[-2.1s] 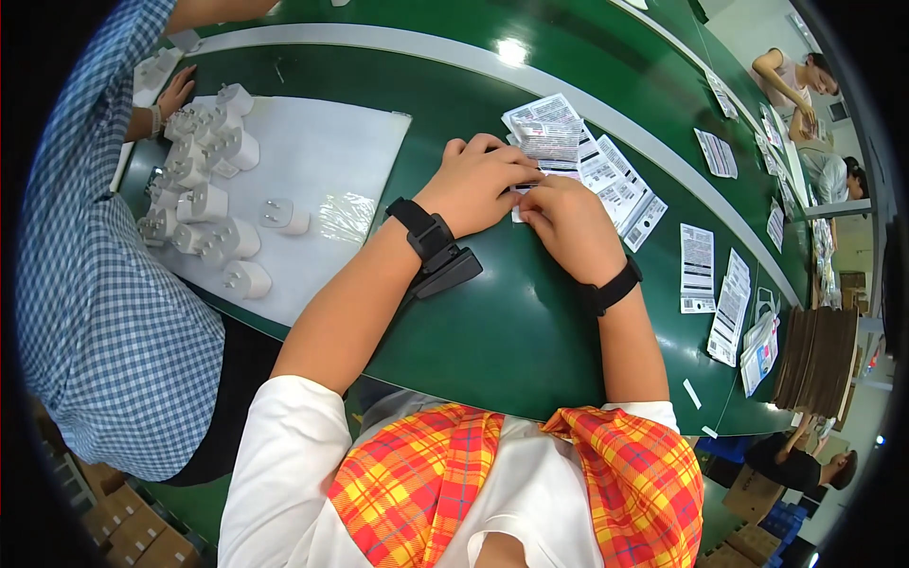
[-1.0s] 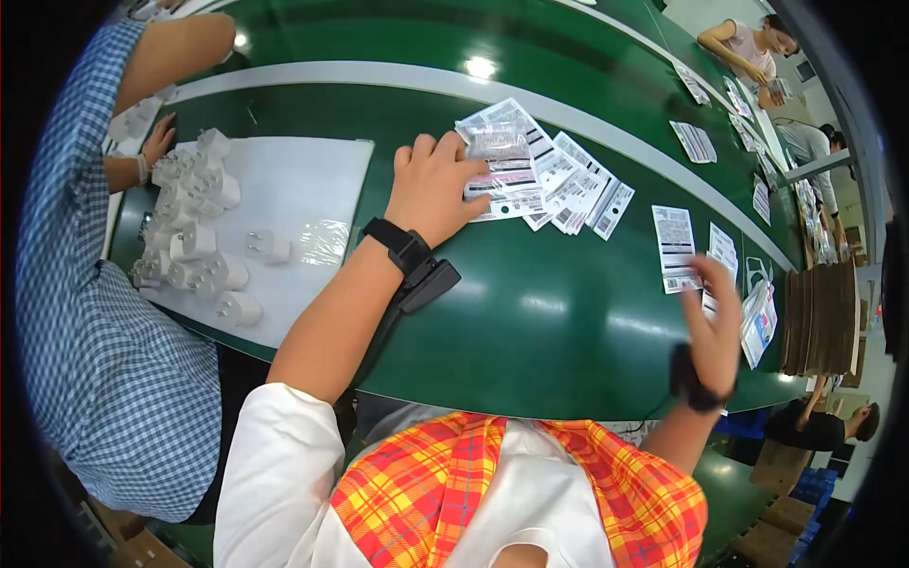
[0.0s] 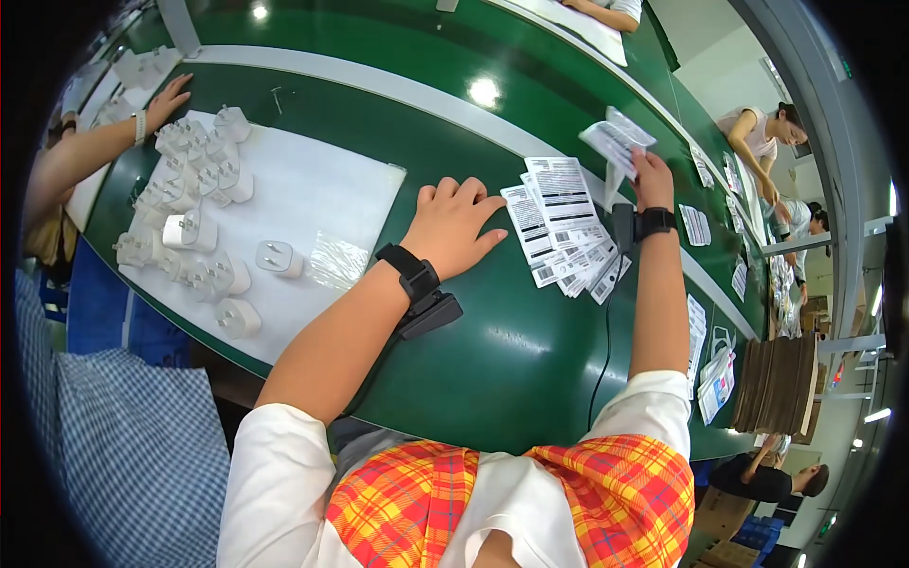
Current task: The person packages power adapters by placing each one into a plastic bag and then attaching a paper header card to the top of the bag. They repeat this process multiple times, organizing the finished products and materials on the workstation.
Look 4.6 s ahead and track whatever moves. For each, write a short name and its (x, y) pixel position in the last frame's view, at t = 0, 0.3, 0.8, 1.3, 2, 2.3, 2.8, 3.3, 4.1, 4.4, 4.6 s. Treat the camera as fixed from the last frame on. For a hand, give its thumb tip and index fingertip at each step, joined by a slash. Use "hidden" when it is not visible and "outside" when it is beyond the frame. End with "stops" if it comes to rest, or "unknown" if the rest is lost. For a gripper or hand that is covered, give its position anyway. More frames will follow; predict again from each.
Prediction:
printed plastic bag with adapter inside: (616, 143) (692, 235) stops
printed plastic packaging bag: hidden hidden hidden hidden hidden (506, 225) (500, 203) (518, 228) (520, 245) (508, 222) (512, 229)
white power adapter: (278, 258) (278, 258) (278, 258) (278, 258) (278, 258) (278, 258) (278, 258) (278, 258) (582, 236) (527, 268) (530, 254)
fanned stack of printed bags: (564, 231) (551, 231) (542, 252) (535, 247) (517, 262) (548, 254) stops
left hand: (500, 237)/(503, 203) (488, 226)/(499, 200) (486, 224)/(510, 206) (490, 225)/(509, 209) (489, 196)/(509, 176) (491, 190)/(515, 174) (477, 220)/(497, 205) (507, 262)/(523, 215) (502, 252)/(518, 232) (503, 239)/(517, 210) (512, 245)/(519, 209)
right hand: (622, 153)/(620, 158) (557, 231)/(555, 201) (600, 172)/(611, 155) (629, 163)/(632, 160) (570, 250)/(568, 240) (533, 282)/(530, 267) (492, 270)/(484, 254) (521, 335)/(478, 285) (590, 248)/(581, 200) (527, 275)/(543, 226) (525, 273)/(541, 236)

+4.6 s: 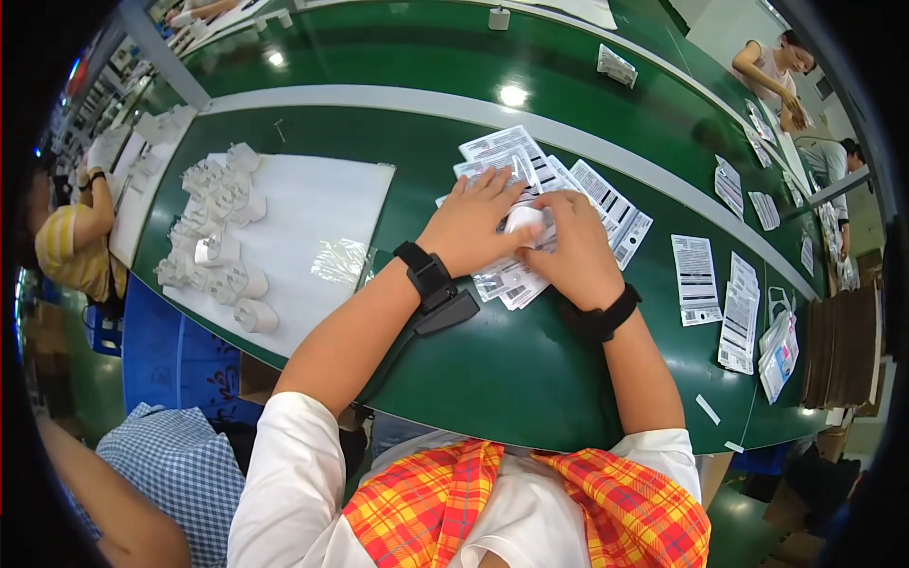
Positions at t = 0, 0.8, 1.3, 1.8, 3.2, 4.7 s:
printed plastic packaging bag: (511, 206) (528, 185) (536, 179) (540, 206) (536, 216) (693, 142)
left hand: (514, 222)/(517, 186) (504, 190)/(506, 163) (508, 173)/(516, 171) (506, 235)/(524, 224) (505, 236)/(513, 216) (534, 247)/(541, 197)
right hand: (533, 249)/(541, 207) (562, 207)/(569, 191) (562, 189)/(550, 194) (533, 259)/(527, 251) (583, 252)/(595, 227) (536, 268)/(523, 255)

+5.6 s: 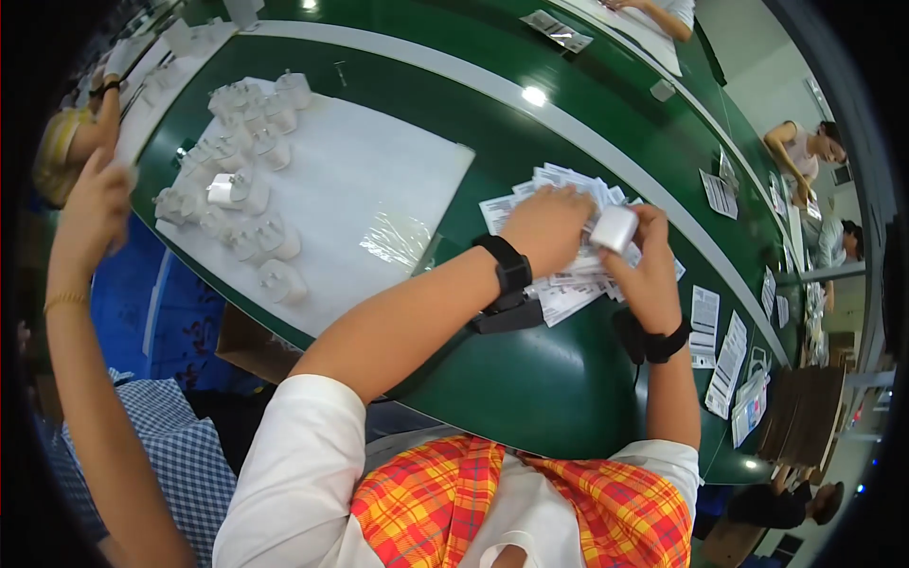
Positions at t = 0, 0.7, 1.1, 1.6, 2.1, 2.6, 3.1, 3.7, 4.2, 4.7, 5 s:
printed plastic packaging bag: (585, 239) (567, 200) (598, 206) (588, 191) (581, 213) (579, 209) (572, 218) (576, 215) (628, 206) (695, 177) (695, 177)
left hand: (577, 237)/(588, 216) (565, 235)/(582, 189) (592, 217)/(593, 193) (582, 186)/(587, 191) (554, 245)/(576, 234) (556, 245)/(576, 232) (557, 252)/(574, 238) (565, 249)/(584, 230) (568, 225)/(575, 210) (555, 215)/(576, 193) (564, 253)/(579, 201)
right hand: (599, 255)/(625, 210) (589, 248)/(601, 237) (640, 233)/(647, 228) (622, 218)/(606, 226) (580, 272)/(573, 262) (576, 267)/(578, 263) (657, 323)/(658, 318) (720, 431)/(736, 411) (649, 204)/(657, 206) (586, 246)/(578, 228) (600, 295)/(583, 279)

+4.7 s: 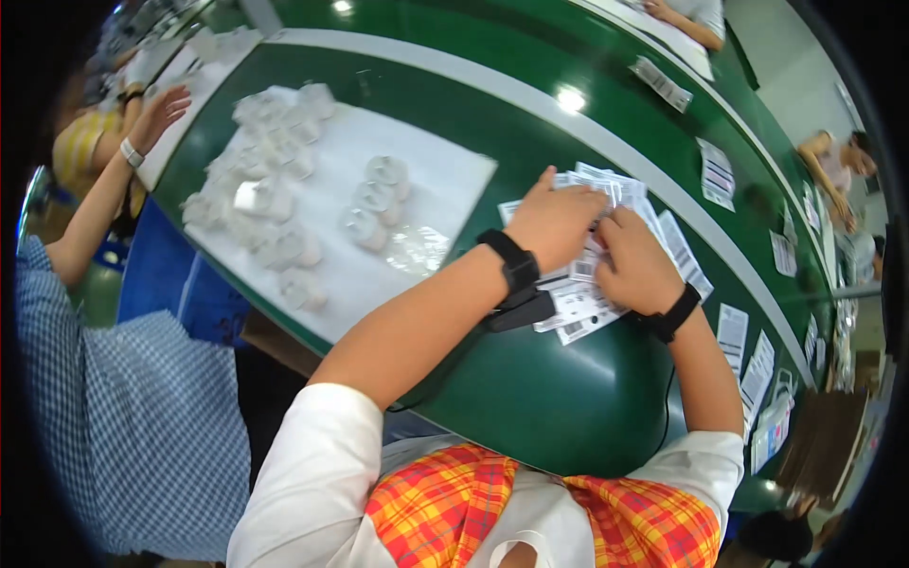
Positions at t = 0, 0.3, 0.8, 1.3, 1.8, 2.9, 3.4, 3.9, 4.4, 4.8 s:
printed plastic packaging bag: (604, 220) (607, 224) (611, 235) (614, 246) (587, 231) (632, 219) (630, 218) (630, 245) (651, 268) (634, 267)
white power adapter: (388, 176) (388, 176) (390, 167) (625, 205) (609, 238) hidden hidden hidden hidden hidden
left hand: (576, 222)/(598, 200) (586, 262)/(602, 207) (600, 278)/(613, 234) (598, 258)/(604, 229) (588, 231)/(594, 213) (591, 202)/(593, 181) (598, 199)/(604, 190) (574, 259)/(594, 250) (571, 254)/(597, 244) (584, 265)/(604, 240)
right hand: (606, 255)/(599, 236) (619, 307)/(601, 290) (417, 179)/(380, 147) (637, 228)/(627, 163) (607, 265)/(628, 219) (658, 231)/(663, 205) (648, 222)/(634, 212) (593, 285)/(590, 279) (606, 305)/(602, 298) (679, 538)/(685, 533)

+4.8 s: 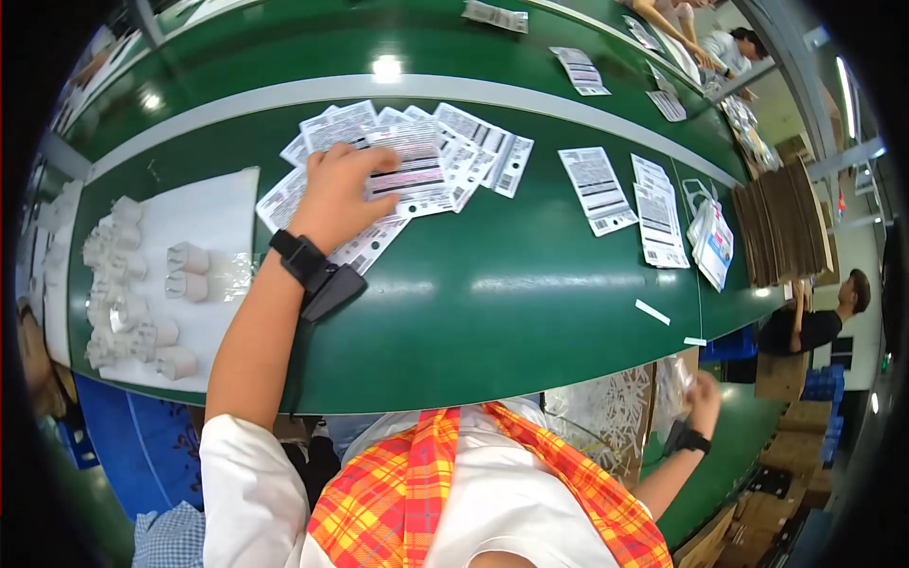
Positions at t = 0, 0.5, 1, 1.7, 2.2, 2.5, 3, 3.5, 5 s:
printed plastic packaging bag: (409, 170) (401, 157) (465, 50) (474, 11) stops
printed plastic packaging bag: hidden hidden (337, 160) (324, 178) (341, 202) (351, 218) (365, 180) (353, 182) (378, 160)
white power adapter: (189, 258) (189, 258) (189, 258) (189, 258) (189, 258) (192, 189) (388, 133) (378, 163) hidden
left hand: (390, 201)/(396, 169) (376, 194)/(375, 178) (345, 157)/(352, 140) (346, 169)/(352, 153) (389, 186)/(384, 151) (380, 184)/(368, 141) (373, 171)/(377, 150) (369, 168)/(366, 143) (355, 189)/(375, 168)
right hand: (694, 390)/(697, 383) (456, 183)/(469, 152) (497, 63)/(500, 56) (387, 217)/(363, 208) (207, 245)/(173, 239) (218, 190)/(187, 167) (400, 158)/(395, 114) (389, 188)/(384, 151) (422, 180)/(407, 169)

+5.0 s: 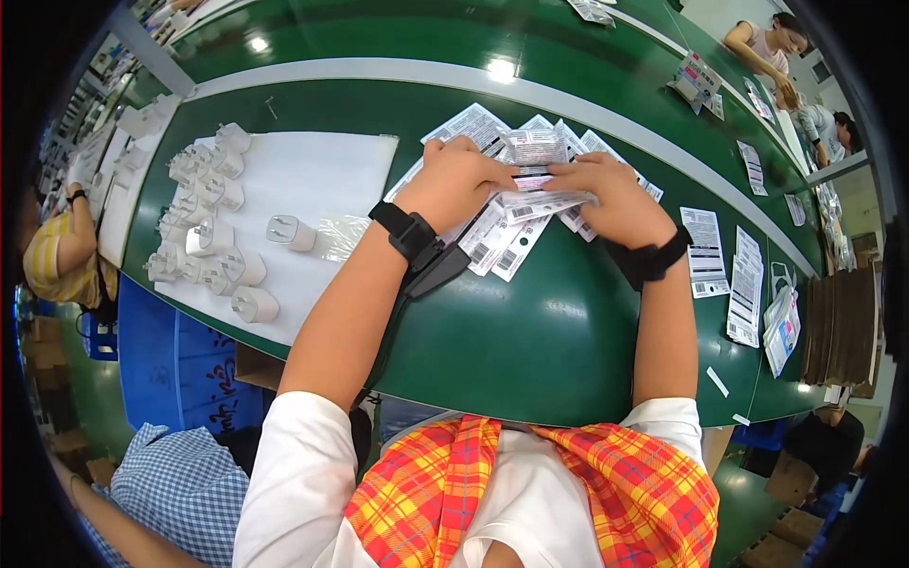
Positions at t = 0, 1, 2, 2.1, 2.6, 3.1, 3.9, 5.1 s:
printed plastic packaging bag: (537, 170) (542, 178) (557, 187) (567, 189) (532, 175) (556, 62) stops
printed plastic packaging bag: hidden hidden hidden hidden hidden (506, 162) (536, 167) (500, 181)
white power adapter: (291, 233) (291, 233) (291, 233) (291, 233) (291, 233) (291, 233) (291, 233) (532, 170)
left hand: (490, 187)/(514, 172) (499, 199)/(524, 181) (521, 207)/(527, 179) (519, 208)/(527, 180) (519, 201)/(518, 171) (487, 156)/(504, 142) (528, 194)/(527, 149) (508, 178)/(512, 156)
right hand: (560, 199)/(548, 184) (536, 223)/(538, 220) (738, 446)/(752, 444) (753, 388)/(772, 377) (566, 183)/(581, 171) (563, 136)/(567, 115) (568, 248)/(540, 236) (530, 201)/(536, 151)

